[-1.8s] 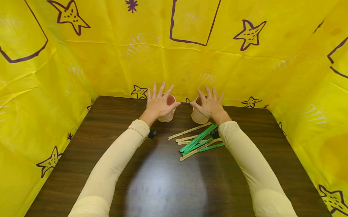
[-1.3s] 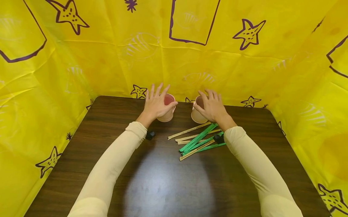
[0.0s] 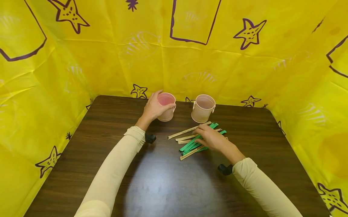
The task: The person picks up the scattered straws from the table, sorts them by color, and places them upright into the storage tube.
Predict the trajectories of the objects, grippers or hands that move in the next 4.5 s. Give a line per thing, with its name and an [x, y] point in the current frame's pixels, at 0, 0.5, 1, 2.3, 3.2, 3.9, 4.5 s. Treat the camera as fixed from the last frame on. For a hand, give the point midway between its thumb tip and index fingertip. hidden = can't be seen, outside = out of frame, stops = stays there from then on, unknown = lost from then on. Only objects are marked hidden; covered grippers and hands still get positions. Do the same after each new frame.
green wrapped straw: [200, 138] [200, 138] [201, 140] [198, 97] [180, 90] [174, 100] [176, 100]
right hand: [192, 139] [193, 143] [192, 144] [197, 94] [178, 86] [172, 91] [180, 99]

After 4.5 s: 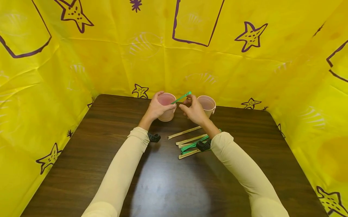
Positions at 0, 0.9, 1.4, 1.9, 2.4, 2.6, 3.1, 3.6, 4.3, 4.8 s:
green wrapped straw: [201, 140] [201, 140] [201, 140] [203, 141] [203, 137] [201, 130] [200, 107] [201, 92] [182, 94] [176, 97]
right hand: [181, 100] [191, 139] [194, 144] [195, 144] [194, 138] [194, 131] [197, 107] [201, 89] [181, 91] [174, 96]

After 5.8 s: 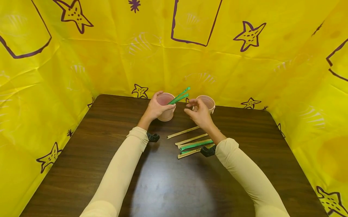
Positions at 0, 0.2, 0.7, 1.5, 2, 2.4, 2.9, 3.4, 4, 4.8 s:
green wrapped straw: [203, 143] [203, 143] [203, 143] [203, 144] [203, 144] [203, 143] [200, 132] [203, 115] [199, 98] [180, 95]
right hand: [185, 105] [187, 114] [190, 137] [191, 149] [190, 148] [190, 144] [189, 130] [198, 109] [204, 95] [184, 90]

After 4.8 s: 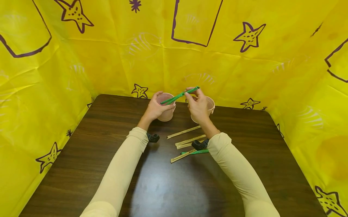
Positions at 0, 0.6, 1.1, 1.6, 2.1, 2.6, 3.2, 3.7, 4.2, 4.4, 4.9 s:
green wrapped straw: [204, 151] [204, 151] [204, 151] [204, 151] [204, 151] [204, 152] [205, 162] [204, 166] [204, 155] [205, 152] [204, 136]
tan paper-wrapped straw: [194, 151] [194, 151] [194, 151] [194, 151] [194, 151] [194, 151] [192, 150] [188, 153] [185, 150] stops
right hand: [184, 90] [180, 94] [180, 101] [186, 119] [192, 141] [195, 152] [190, 155] [187, 160] [187, 156] [187, 152] [191, 133]

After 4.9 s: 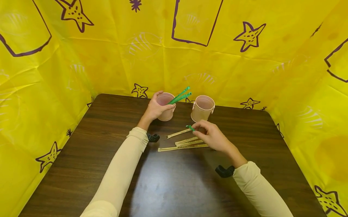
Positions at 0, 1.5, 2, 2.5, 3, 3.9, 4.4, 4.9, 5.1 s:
green wrapped straw: [204, 136] [190, 95] [180, 97] [174, 100] stops
left hand: [166, 98] [165, 98] [165, 98] [165, 98] [165, 97] [171, 96] [206, 109] [207, 101] [206, 98]
right hand: [191, 132] [196, 91] [185, 92] [178, 95] [182, 101] [187, 142] [185, 145] stops

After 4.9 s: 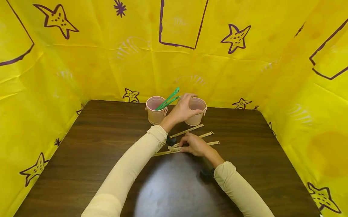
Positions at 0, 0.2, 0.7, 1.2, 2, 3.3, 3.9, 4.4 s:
tan paper-wrapped straw: [194, 146] [194, 146] [194, 146] [195, 146] [204, 143] [224, 106] [211, 100] [206, 105]
right hand: [178, 151] [178, 151] [178, 151] [178, 150] [190, 148] [236, 101] [219, 96] [211, 98]

